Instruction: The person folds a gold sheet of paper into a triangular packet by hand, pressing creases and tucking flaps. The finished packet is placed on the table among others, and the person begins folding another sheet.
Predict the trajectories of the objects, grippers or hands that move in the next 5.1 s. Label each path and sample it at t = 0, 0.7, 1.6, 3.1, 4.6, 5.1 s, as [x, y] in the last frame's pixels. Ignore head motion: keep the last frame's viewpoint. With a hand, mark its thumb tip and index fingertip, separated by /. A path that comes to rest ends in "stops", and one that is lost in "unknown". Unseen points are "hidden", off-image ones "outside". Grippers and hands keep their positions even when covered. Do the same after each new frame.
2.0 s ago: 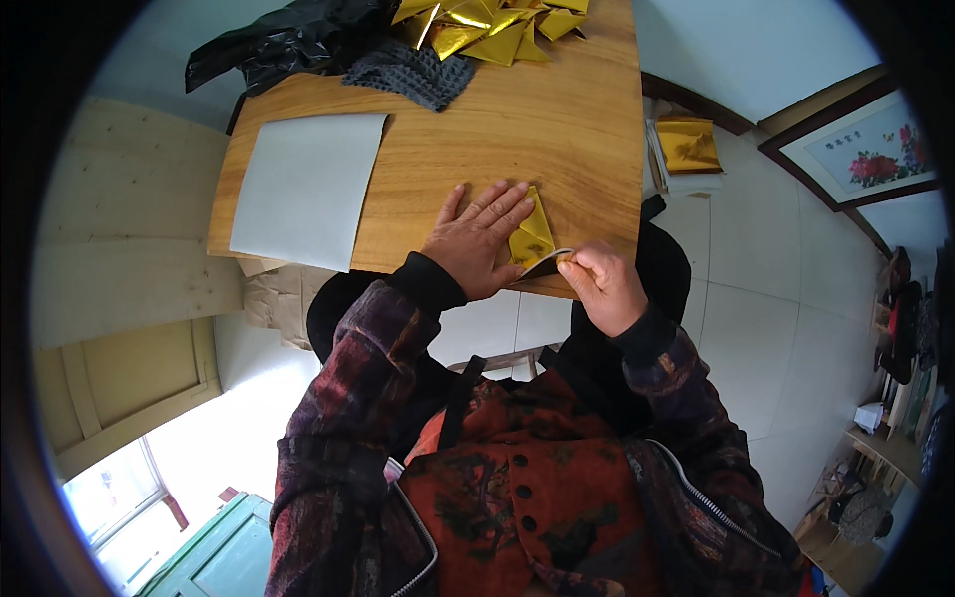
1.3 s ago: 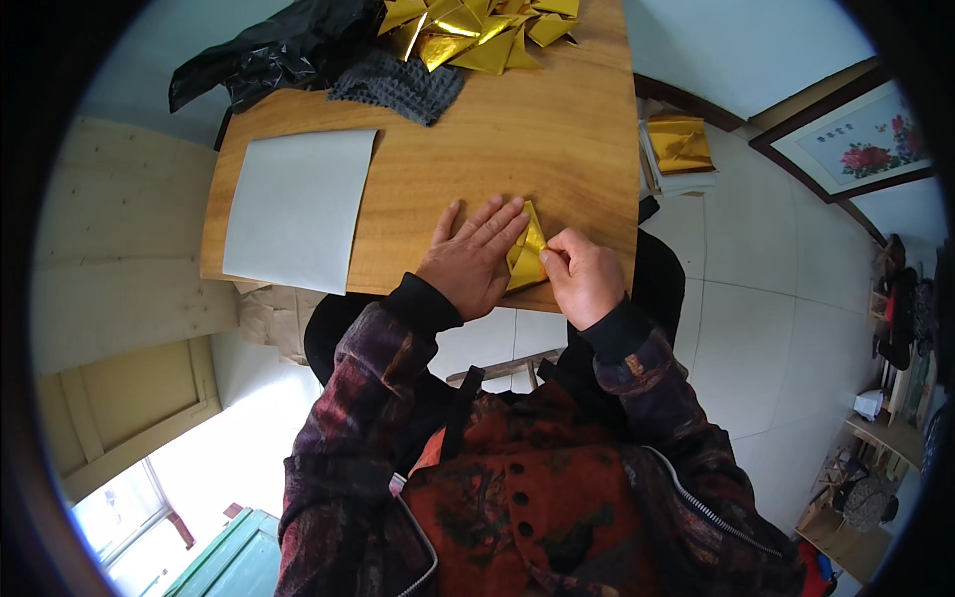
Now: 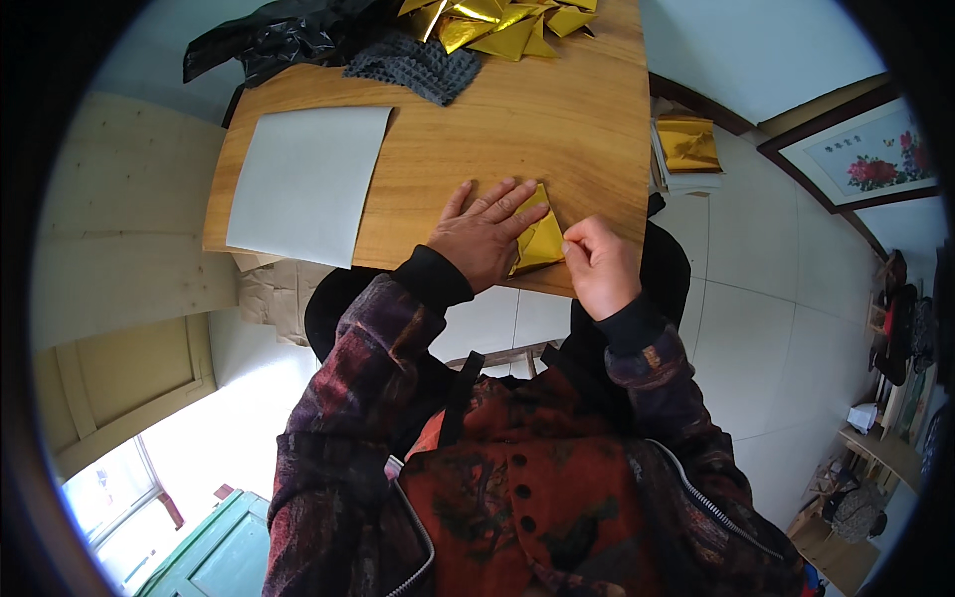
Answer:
right hand: [564, 242]/[569, 241] [557, 236]/[567, 236] [541, 289]/[543, 244] [544, 299]/[514, 266] [532, 309]/[520, 275] [536, 312]/[522, 274]

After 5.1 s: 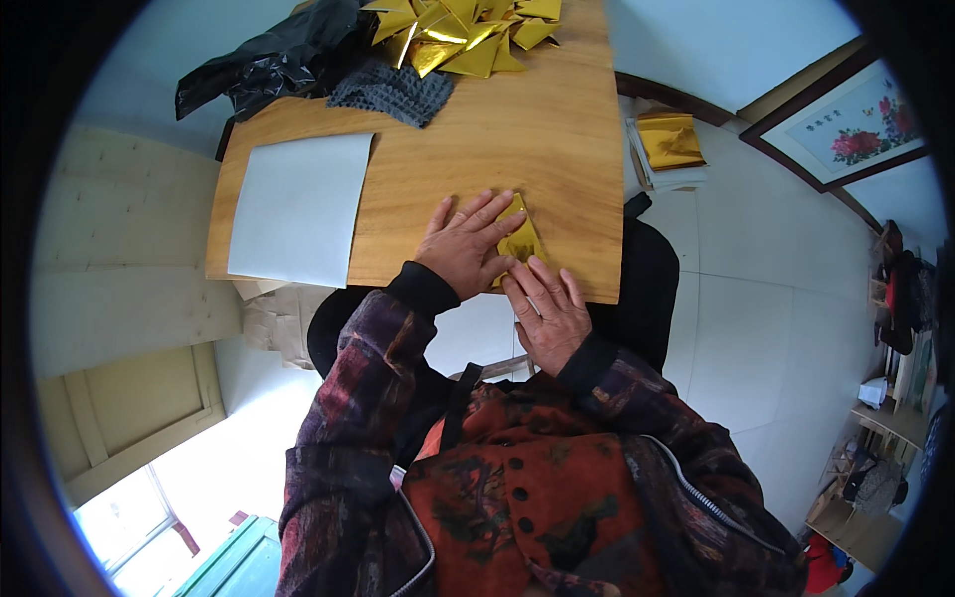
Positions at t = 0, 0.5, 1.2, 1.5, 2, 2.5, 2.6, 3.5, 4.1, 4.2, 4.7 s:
folded gold paper packet: [519, 239] [522, 242] [528, 243] [527, 243] [525, 244] [522, 241] [522, 241] [519, 239] [516, 244] [516, 254] [503, 293]
left hand: [503, 258]/[520, 214] [502, 260]/[520, 214] [510, 256]/[526, 210] [511, 257]/[525, 211] [509, 256]/[525, 210] [509, 257]/[524, 211] [507, 256]/[524, 211] [493, 240]/[521, 205] [488, 247]/[514, 209] [486, 259]/[512, 219] [468, 312]/[459, 261]
right hand: [526, 317]/[509, 281] [551, 261]/[552, 263] [556, 258]/[553, 262] [549, 249]/[552, 261] [546, 258]/[560, 251] [532, 318]/[520, 262] [533, 319]/[515, 264] [532, 321]/[531, 263] [526, 320]/[521, 271] [545, 310]/[558, 264] [534, 305]/[527, 284]

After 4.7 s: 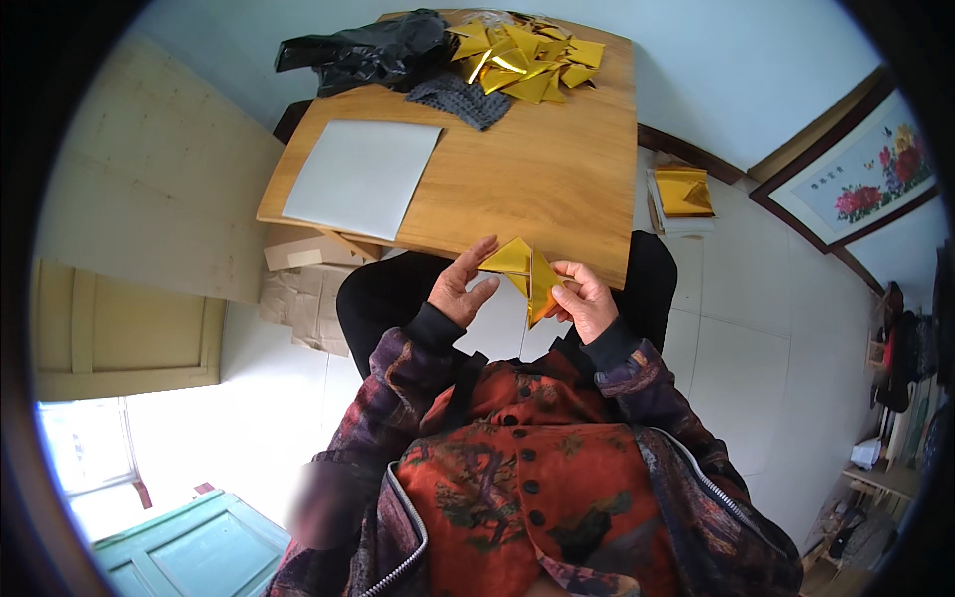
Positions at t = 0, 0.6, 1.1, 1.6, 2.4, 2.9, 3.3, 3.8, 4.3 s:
folded gold paper packet: [527, 273] [520, 288] [523, 297] [513, 280] [513, 211] [532, 216] stops
left hand: [494, 285]/[494, 240] [483, 290]/[488, 263] [494, 291]/[495, 272] [475, 285]/[487, 274] [497, 226]/[486, 191] [529, 258]/[522, 206] [531, 260]/[528, 209] stops
right hand: [553, 285]/[548, 270] [554, 273]/[544, 276] [537, 285]/[547, 296] [546, 275]/[544, 268] [529, 264]/[545, 209] [540, 286]/[553, 227] [566, 280]/[579, 235] [552, 288]/[558, 241] [554, 241]/[553, 210]

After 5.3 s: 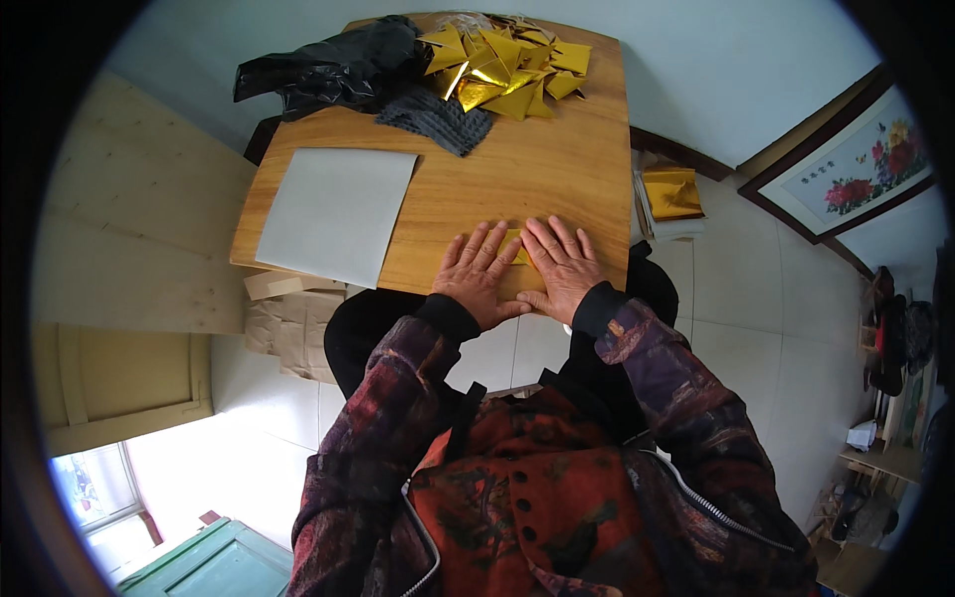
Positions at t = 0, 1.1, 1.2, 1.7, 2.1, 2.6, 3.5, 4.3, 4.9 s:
folded gold paper packet: [518, 248] [497, 239] [500, 239] [511, 241] [512, 254] [507, 268] [509, 276] stops
left hand: [527, 308]/[513, 237] [471, 326]/[453, 262] [490, 323]/[470, 254] [491, 303]/[496, 238] [481, 305]/[494, 256] [479, 305]/[494, 267] [479, 294]/[492, 276] [478, 250]/[467, 228] [507, 329]/[508, 277]
right hand: [520, 296]/[528, 232] [514, 288]/[509, 238] unknown

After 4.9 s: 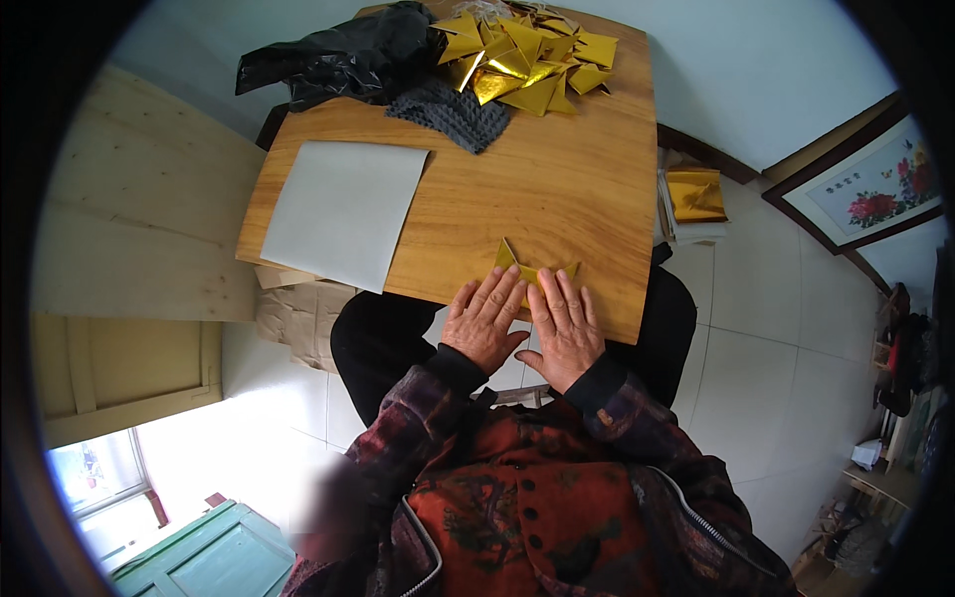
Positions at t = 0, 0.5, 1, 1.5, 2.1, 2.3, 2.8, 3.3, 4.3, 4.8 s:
folded gold paper packet: [528, 278] [530, 274] [527, 282] [528, 291] [501, 247] [484, 112] [447, 28] stops
left hand: [519, 336]/[521, 282] [518, 330]/[521, 280] [516, 327]/[512, 257] [508, 313]/[509, 267] [456, 252]/[474, 224] [442, 111]/[454, 85] [378, 288]/[355, 254] [387, 312]/[347, 282] [394, 309]/[371, 281] [389, 293]/[374, 275]
right hand: [521, 356]/[532, 288] [529, 349]/[531, 287] [528, 345]/[546, 278] [554, 335]/[568, 295] [580, 325]/[580, 316] [577, 324]/[576, 316] [588, 319]/[587, 310] [437, 298]/[418, 273] [387, 271]/[392, 257] [391, 276]/[393, 256]

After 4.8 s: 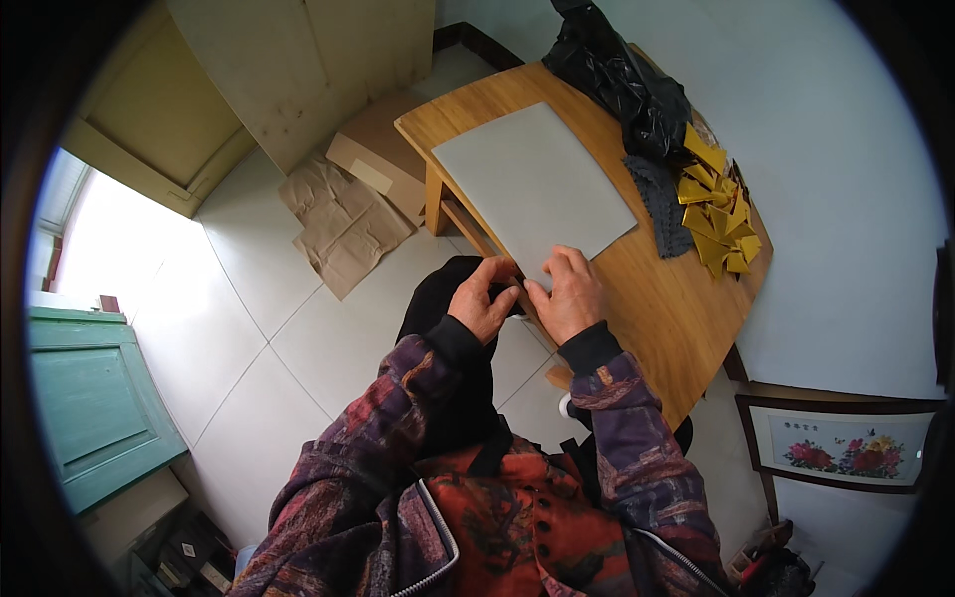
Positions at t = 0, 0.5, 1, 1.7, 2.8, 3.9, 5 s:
gold foil sheet with white back: [534, 188] [534, 186] [533, 186] [537, 183] [544, 194] [654, 362] [657, 361]
left hand: [515, 291]/[511, 265] [517, 293]/[514, 265] [518, 293]/[517, 265] [521, 292]/[519, 263] [507, 303]/[511, 266] [561, 348]/[590, 342] [589, 308]/[588, 296]
right hand: [532, 281]/[549, 269] [527, 279]/[546, 268] [531, 276]/[546, 269] [535, 271]/[543, 267] [572, 291]/[576, 285] [627, 436]/[630, 437] [660, 417]/[657, 422]

